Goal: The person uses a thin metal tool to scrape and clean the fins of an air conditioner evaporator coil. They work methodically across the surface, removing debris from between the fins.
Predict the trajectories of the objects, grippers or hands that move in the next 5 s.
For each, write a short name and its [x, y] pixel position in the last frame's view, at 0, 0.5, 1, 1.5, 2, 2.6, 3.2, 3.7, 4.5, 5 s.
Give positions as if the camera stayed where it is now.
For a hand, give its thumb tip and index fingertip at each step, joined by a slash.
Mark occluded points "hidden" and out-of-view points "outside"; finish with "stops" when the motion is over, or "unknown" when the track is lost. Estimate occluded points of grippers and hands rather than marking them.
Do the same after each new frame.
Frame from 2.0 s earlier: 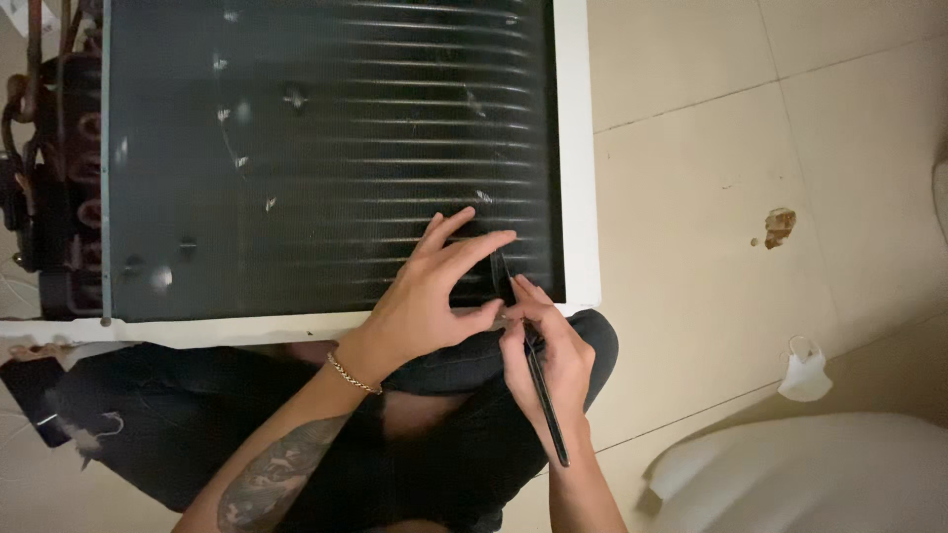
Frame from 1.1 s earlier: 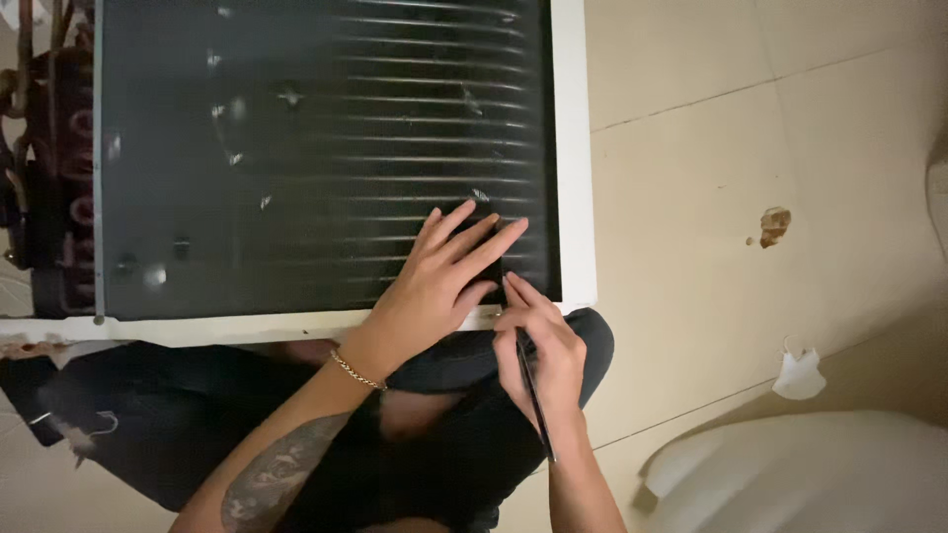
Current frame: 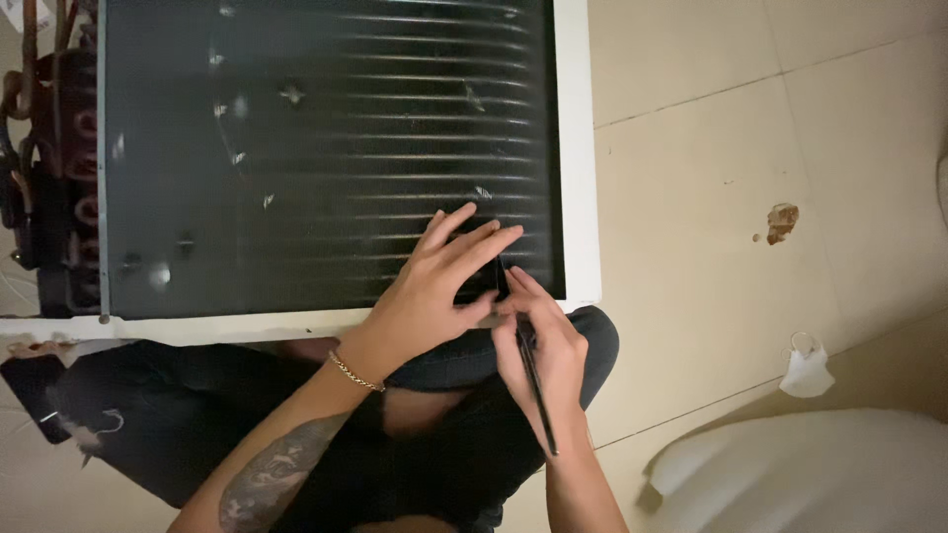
thin black metal scraping tool: [526, 346] [530, 343] [533, 334] [545, 283] [541, 288] [518, 287] [527, 290] [527, 290] [521, 295] [512, 283]
left hand: [495, 294]/[518, 228] [492, 282]/[530, 233] [499, 281]/[502, 198] [496, 251]/[508, 158] [494, 248]/[505, 161] [485, 236]/[519, 169] [492, 248]/[499, 154] [495, 253]/[510, 169] [492, 249]/[518, 173] [474, 245]/[478, 152]
right hand: [512, 311]/[499, 308] [508, 314]/[491, 323] [526, 300]/[510, 295] [532, 246]/[516, 222] [525, 255]/[509, 227] [502, 259]/[498, 253] [515, 258]/[506, 243] [512, 255]/[504, 245] [506, 262]/[500, 258] [501, 247]/[488, 220]

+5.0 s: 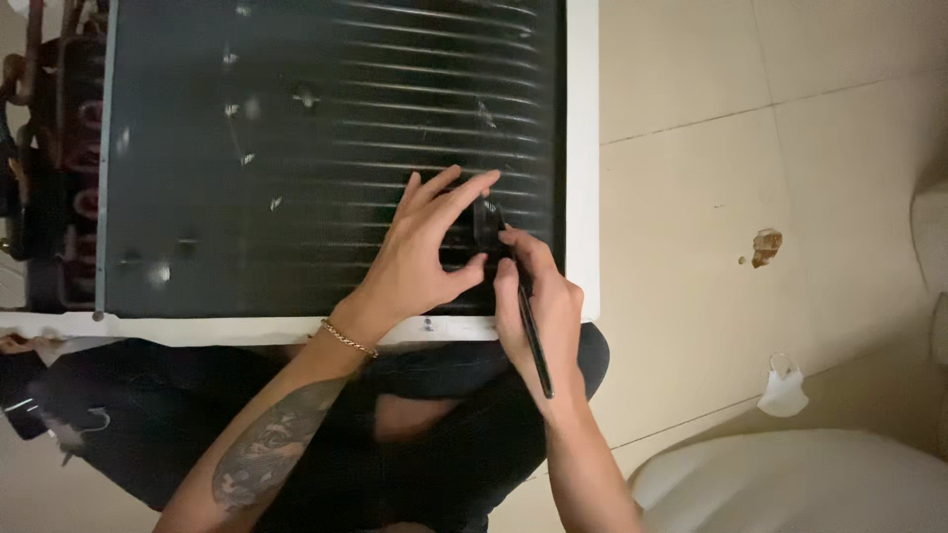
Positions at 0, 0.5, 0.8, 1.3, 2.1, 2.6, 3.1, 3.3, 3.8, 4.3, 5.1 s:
thin black metal scraping tool: [521, 299] [514, 305] [514, 304] [513, 305] [513, 304] [514, 305] [497, 307] [497, 306] [498, 306] [504, 315] [491, 301]
left hand: [484, 259]/[495, 169] [477, 257]/[495, 173] [477, 256]/[493, 168] [477, 257]/[492, 167] [480, 246]/[505, 177] [479, 248]/[500, 173] [477, 249]/[497, 174] [477, 249]/[495, 172] [477, 248]/[499, 175] [476, 249]/[507, 185] [472, 251]/[503, 184]
right hand: [513, 264]/[500, 237] [500, 271]/[497, 238] [501, 269]/[495, 237] [499, 273]/[492, 240] [499, 267]/[514, 221] [502, 272]/[493, 238] [487, 272]/[490, 254] [486, 272]/[488, 257] [487, 272]/[488, 257] [489, 277]/[485, 264] [485, 266]/[480, 236]

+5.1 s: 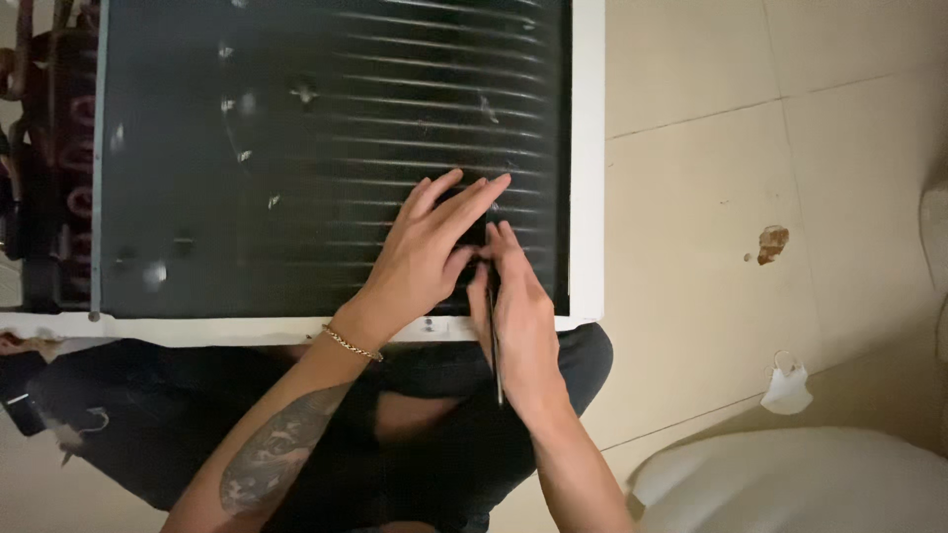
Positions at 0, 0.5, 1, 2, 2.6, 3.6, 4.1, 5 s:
thin black metal scraping tool: [492, 302] [508, 313] [508, 309] [507, 309] [513, 307] [506, 297] [518, 311] [505, 293]
right hand: [486, 267]/[481, 236] [491, 275]/[492, 268] [497, 273]/[490, 264] [492, 277]/[493, 273] [500, 266]/[499, 259] [497, 275]/[492, 269] [509, 269]/[504, 265] [494, 265]/[489, 263]

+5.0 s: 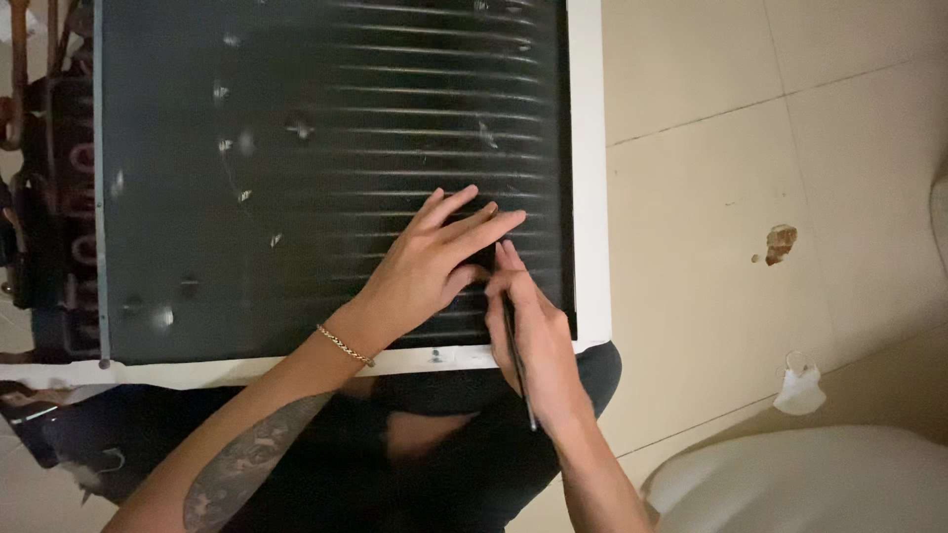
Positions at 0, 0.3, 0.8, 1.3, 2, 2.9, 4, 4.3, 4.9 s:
thin black metal scraping tool: [511, 326] [515, 341] [524, 342] [507, 329] [524, 345] [511, 328] [525, 340] [525, 340] [515, 328]
right hand: [498, 297]/[493, 297] [503, 310]/[494, 308] [512, 302]/[503, 304] [505, 300]/[490, 290] [510, 298]/[519, 300] [493, 295]/[497, 295] stops

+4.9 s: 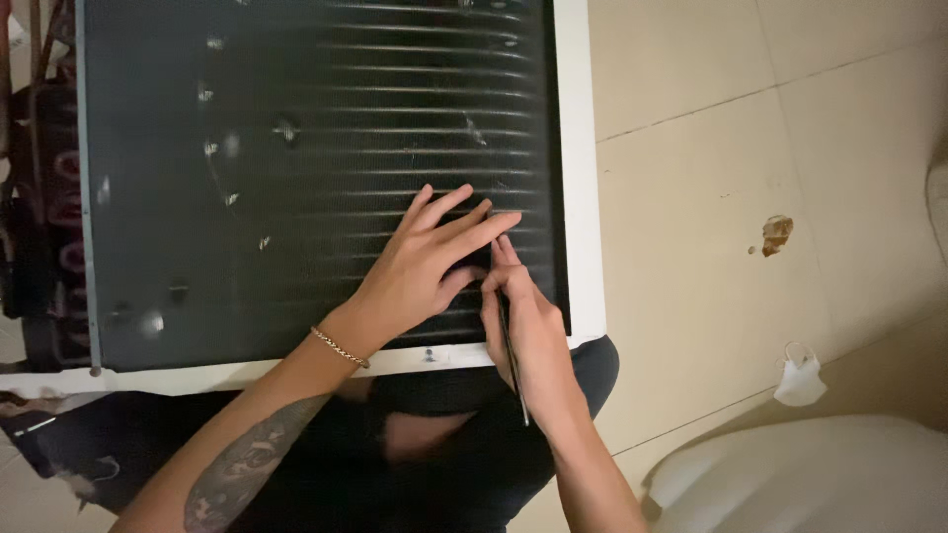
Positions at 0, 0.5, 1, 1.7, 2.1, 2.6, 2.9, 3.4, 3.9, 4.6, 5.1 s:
thin black metal scraping tool: [505, 323] [516, 341] [518, 341] [527, 334] [529, 332] [528, 329] [527, 328] [515, 327] [509, 326] [521, 338] [532, 336]
left hand: [481, 272]/[516, 218] [482, 269]/[518, 219] [486, 272]/[519, 218] [490, 277]/[510, 206] [488, 273]/[515, 210] [485, 273]/[514, 210] [484, 273]/[513, 211] [483, 273]/[516, 213] [483, 268]/[520, 216] [486, 270]/[515, 210] [489, 270]/[510, 198]
right hand: [492, 289]/[487, 292] [501, 299]/[498, 308] [501, 301]/[498, 310] [513, 297]/[501, 291] [516, 300]/[504, 292] [512, 297]/[501, 290] [515, 297]/[503, 289] [503, 291]/[491, 282] [502, 301]/[495, 301] [501, 302]/[491, 286] [516, 298]/[503, 292]

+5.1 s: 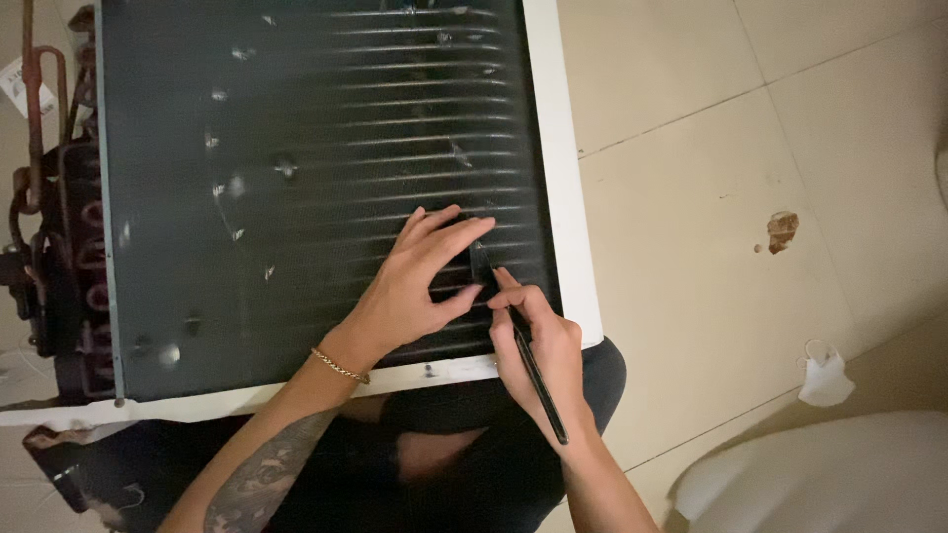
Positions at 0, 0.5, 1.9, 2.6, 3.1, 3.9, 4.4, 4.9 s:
thin black metal scraping tool: [523, 346] [513, 343] [530, 343] [516, 344] [511, 337] [529, 342] [504, 342] [521, 351]
left hand: [478, 285]/[490, 216] [477, 288]/[499, 227] [480, 290]/[503, 226] [477, 284]/[510, 232] [481, 284]/[510, 231] [483, 291]/[498, 233] [480, 285]/[505, 231] [483, 287]/[509, 233]
right hand: [505, 311]/[492, 306] [496, 307]/[483, 300] [510, 310]/[490, 299] [506, 319]/[501, 317] [504, 317]/[494, 320] [513, 317]/[506, 308] [488, 312]/[479, 304] [502, 325]/[495, 328]

